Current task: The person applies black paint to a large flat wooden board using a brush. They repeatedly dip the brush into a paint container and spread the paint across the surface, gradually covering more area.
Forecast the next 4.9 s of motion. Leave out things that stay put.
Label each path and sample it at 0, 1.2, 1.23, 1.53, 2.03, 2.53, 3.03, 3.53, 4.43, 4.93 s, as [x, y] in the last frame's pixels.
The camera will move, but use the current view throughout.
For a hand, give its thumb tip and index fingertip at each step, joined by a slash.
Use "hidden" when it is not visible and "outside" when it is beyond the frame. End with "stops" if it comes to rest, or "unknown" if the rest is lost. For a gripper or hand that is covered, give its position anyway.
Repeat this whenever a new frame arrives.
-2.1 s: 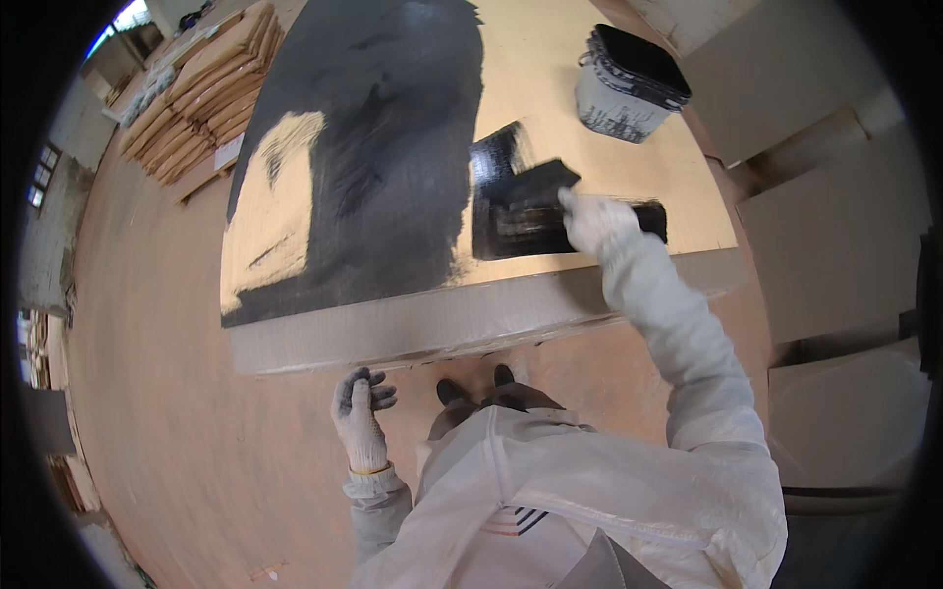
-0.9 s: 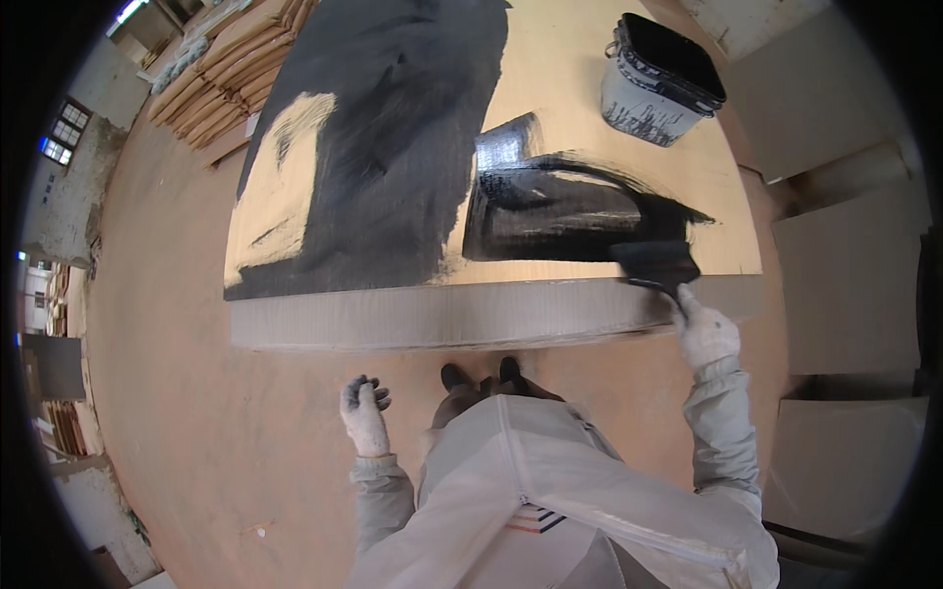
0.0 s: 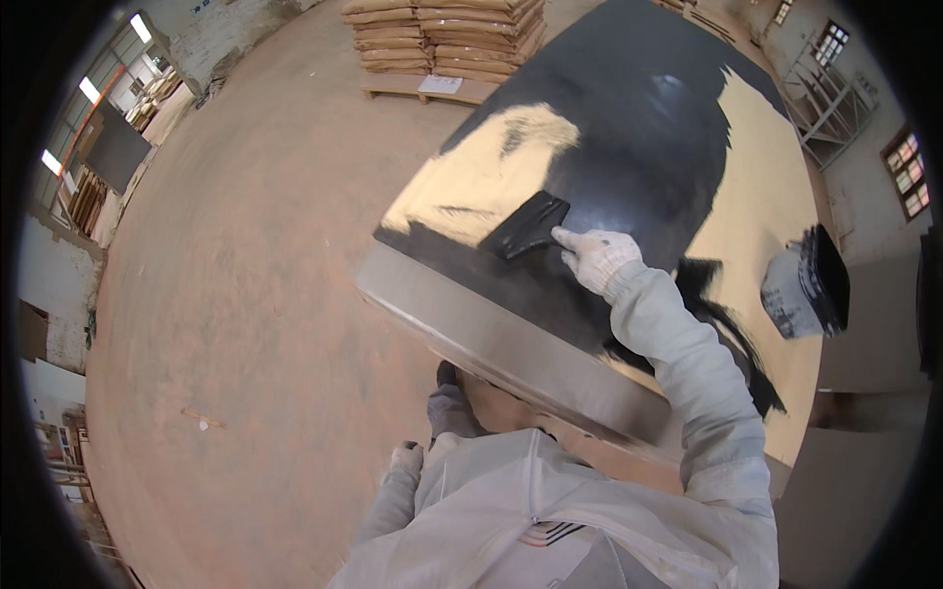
wide black paint brush: [530, 228] [552, 140] [556, 132] [534, 134] [540, 205] [537, 234] [481, 156] [488, 213] [429, 198] [432, 166]
left hand: [418, 447]/[415, 445] [366, 314]/[371, 303] [370, 315]/[372, 301] [388, 326]/[376, 294] [393, 330]/[374, 293] [394, 326]/[376, 290] [395, 329]/[377, 290] [400, 330]/[377, 292] [400, 317]/[375, 290] [404, 317]/[381, 295]
right hand: [574, 253]/[565, 235] [580, 163]/[579, 152] [575, 150]/[576, 139] [561, 141]/[565, 131] [576, 219]/[576, 205] [583, 252]/[571, 234] [518, 174]/[508, 162] [536, 206]/[521, 195] [470, 193]/[463, 183] [465, 173]/[456, 163]

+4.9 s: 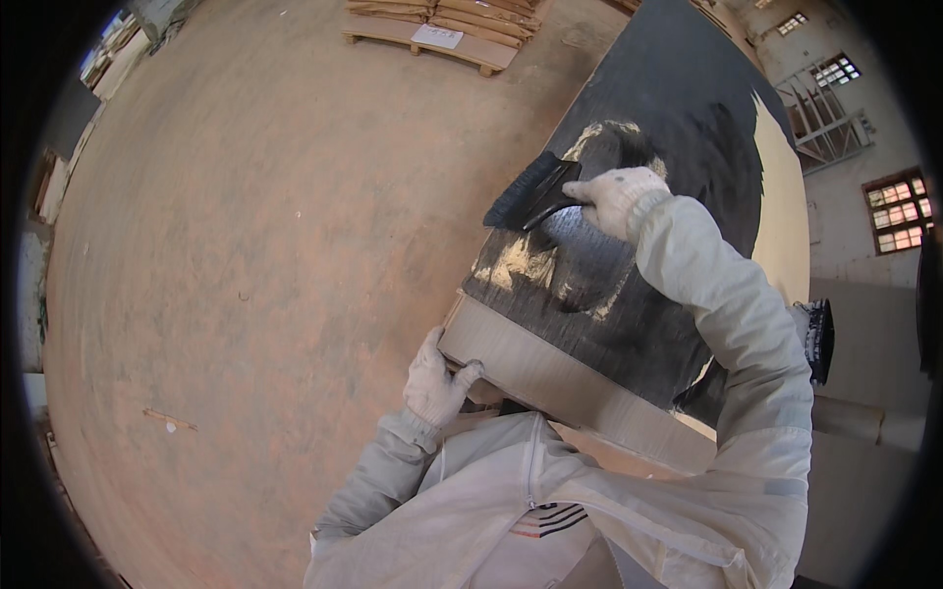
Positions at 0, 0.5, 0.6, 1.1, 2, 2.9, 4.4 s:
wide black paint brush: [536, 194] [508, 257] [514, 250] [535, 255] [585, 173] [620, 154] [662, 179]
left hand: [481, 369]/[437, 333] [478, 369]/[434, 331] [479, 370]/[435, 331] [478, 370]/[435, 332] [479, 373]/[435, 336] [473, 375]/[440, 336] [462, 376]/[429, 335]
right hand: [587, 222]/[567, 197] [575, 261]/[554, 244] [579, 262]/[560, 244] [601, 264]/[583, 240] [641, 182]/[619, 160] [669, 172]/[657, 148] [701, 207]/[684, 182]

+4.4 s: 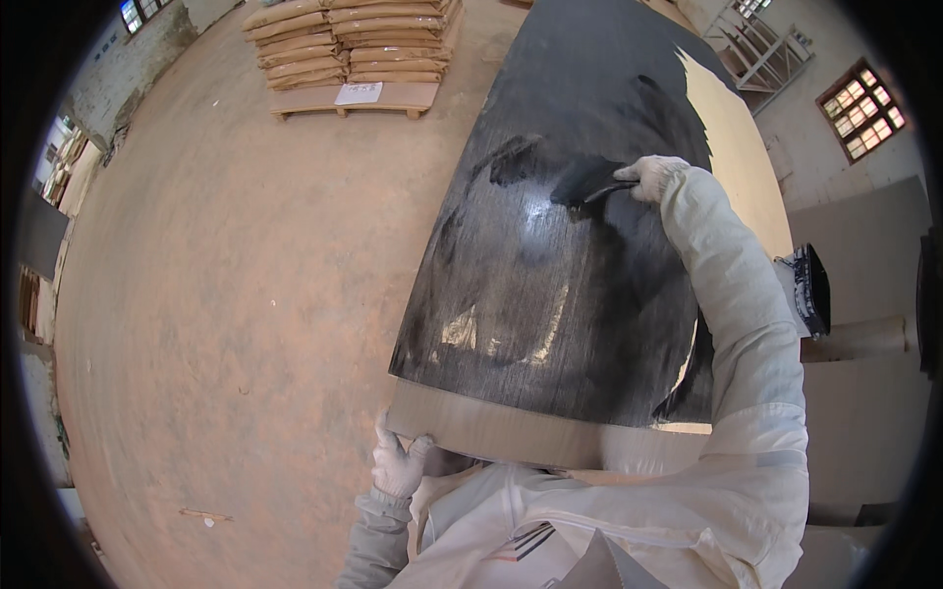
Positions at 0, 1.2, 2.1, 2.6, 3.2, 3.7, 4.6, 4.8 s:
wide black paint brush: [589, 184] [579, 314] [561, 345] [497, 327] [484, 303] [531, 318] [547, 343] [643, 384]
left hand: [431, 439]/[392, 407] [433, 434]/[392, 403] [435, 432]/[392, 402] [437, 431]/[397, 403] [439, 431]/[395, 401] [442, 433]/[397, 404] [430, 428]/[393, 400] [415, 422]/[375, 405]
right hand: [639, 201]/[615, 180] [645, 323]/[620, 301] [622, 365]/[604, 338] [562, 337]/[544, 313] [535, 319]/[521, 299] [582, 339]/[570, 313] [602, 368]/[583, 341] [677, 414]/[671, 386]

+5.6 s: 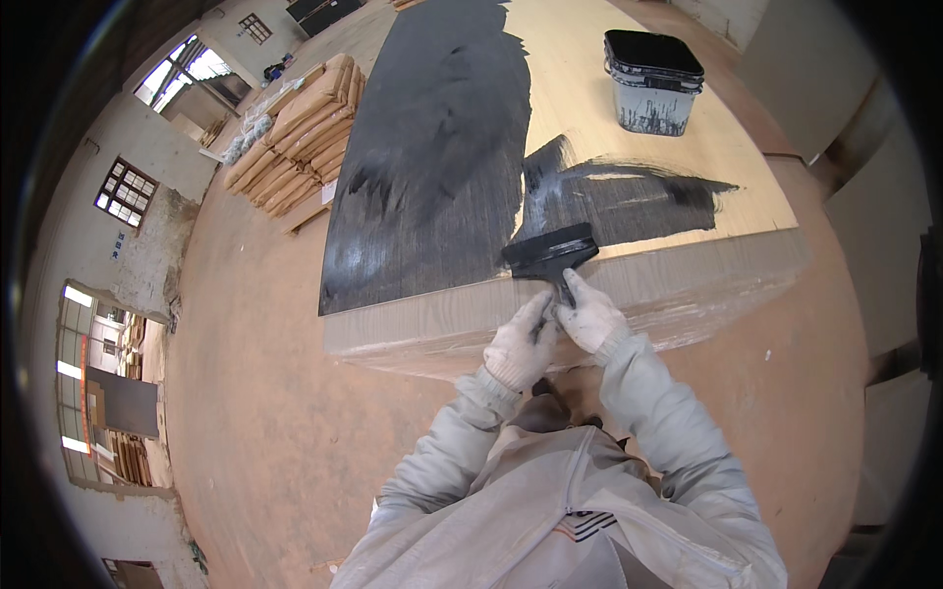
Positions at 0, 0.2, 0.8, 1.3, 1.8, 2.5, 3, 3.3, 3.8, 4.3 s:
wide black paint brush: [551, 255] [546, 241] [541, 207] [535, 194] [522, 232] [592, 219] [724, 210] [650, 195] [652, 205] [697, 39]
left hand: [550, 326]/[545, 297] [530, 338]/[531, 316] [459, 346]/[433, 334] [467, 344]/[427, 343] [496, 349]/[459, 344] [541, 349]/[503, 341] [572, 340]/[533, 333] [574, 340]/[532, 338] [557, 359]/[518, 355] [562, 336]/[524, 319]
right hand: [561, 303]/[568, 272] [576, 267]/[570, 252] [572, 189]/[570, 191] [554, 187]/[552, 189] [546, 215]/[543, 216] [630, 205]/[615, 208] [761, 222]/[742, 213] [677, 200]/[661, 198] [691, 216]/[670, 208] [742, 60]/[734, 42]

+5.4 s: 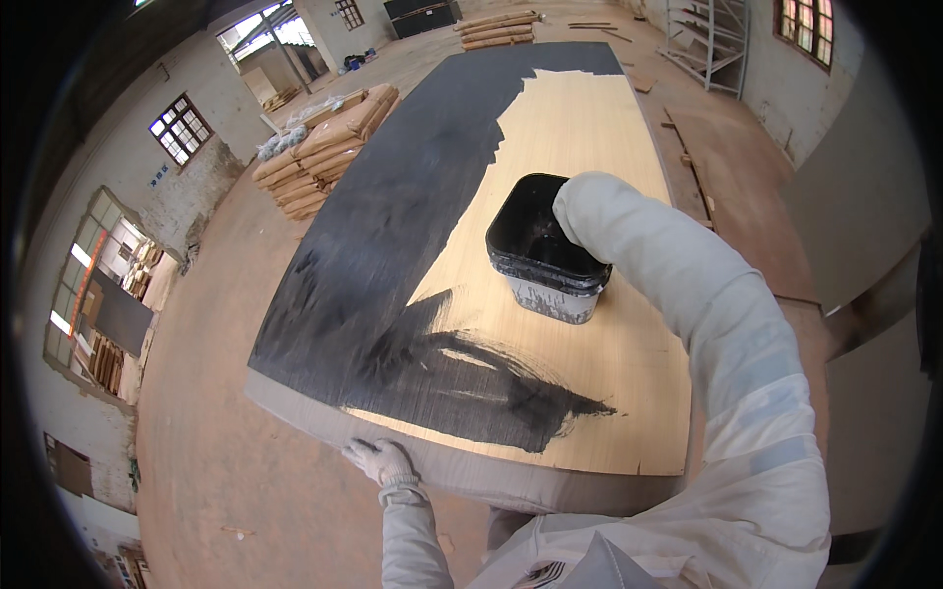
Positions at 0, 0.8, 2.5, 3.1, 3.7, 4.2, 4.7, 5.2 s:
wide black paint brush: [551, 233] hidden [659, 331] [634, 427] [549, 401] [486, 338] [444, 292] [469, 249]
left hand: [374, 443]/[350, 440] [380, 435]/[354, 435] [369, 435]/[348, 431] [380, 430]/[354, 426] [384, 432]/[357, 428] [388, 433]/[362, 428] [388, 439]/[359, 435] [398, 430]/[369, 425]
right hand: [594, 236]/[582, 231] [618, 198]/[608, 184] [693, 344]/[698, 331] [665, 457]/[661, 429] [587, 416]/[581, 393] [520, 342]/[514, 323] [476, 281]/[469, 273] [494, 255]/[494, 249]

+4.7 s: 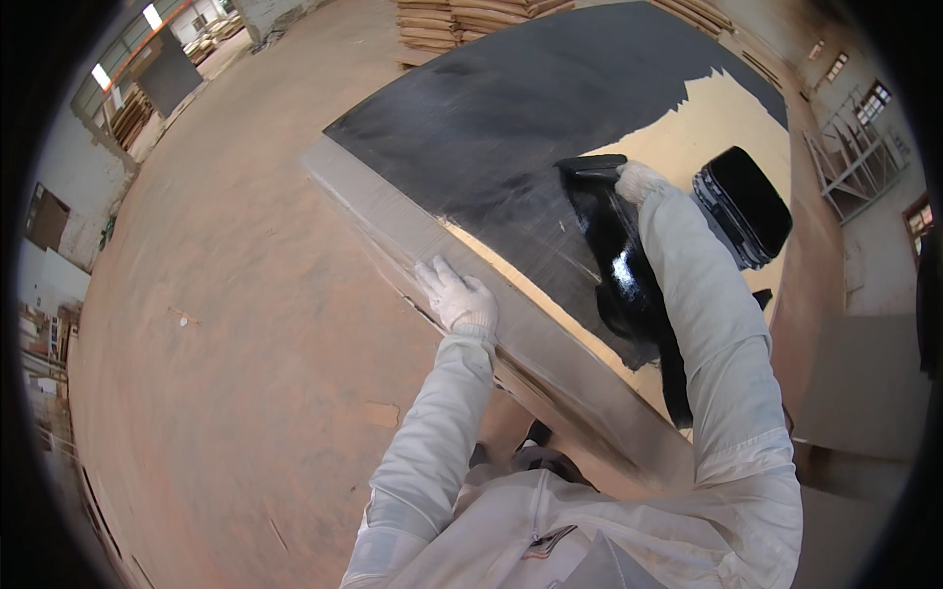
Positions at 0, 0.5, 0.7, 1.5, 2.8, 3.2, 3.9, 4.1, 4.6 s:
wide black paint brush: [595, 174] [639, 156] [586, 190] [697, 359] [502, 223] [547, 257] [677, 387] [682, 392] [693, 372]
left hand: [469, 274]/[440, 253] [489, 270]/[458, 248] [476, 274]/[444, 253] [477, 275]/[447, 267] [476, 280]/[445, 274] [473, 279]/[443, 273] [468, 469]/[450, 462] [490, 570]/[480, 571] [540, 563]/[525, 562]
right hand: [633, 186]/[627, 174] [660, 178]/[658, 172] [615, 202]/[611, 185] [743, 359]/[720, 348] [550, 174]/[518, 190] [596, 217]/[568, 231] [723, 354]/[699, 362] [730, 353]/[704, 363] [733, 341]/[708, 347]

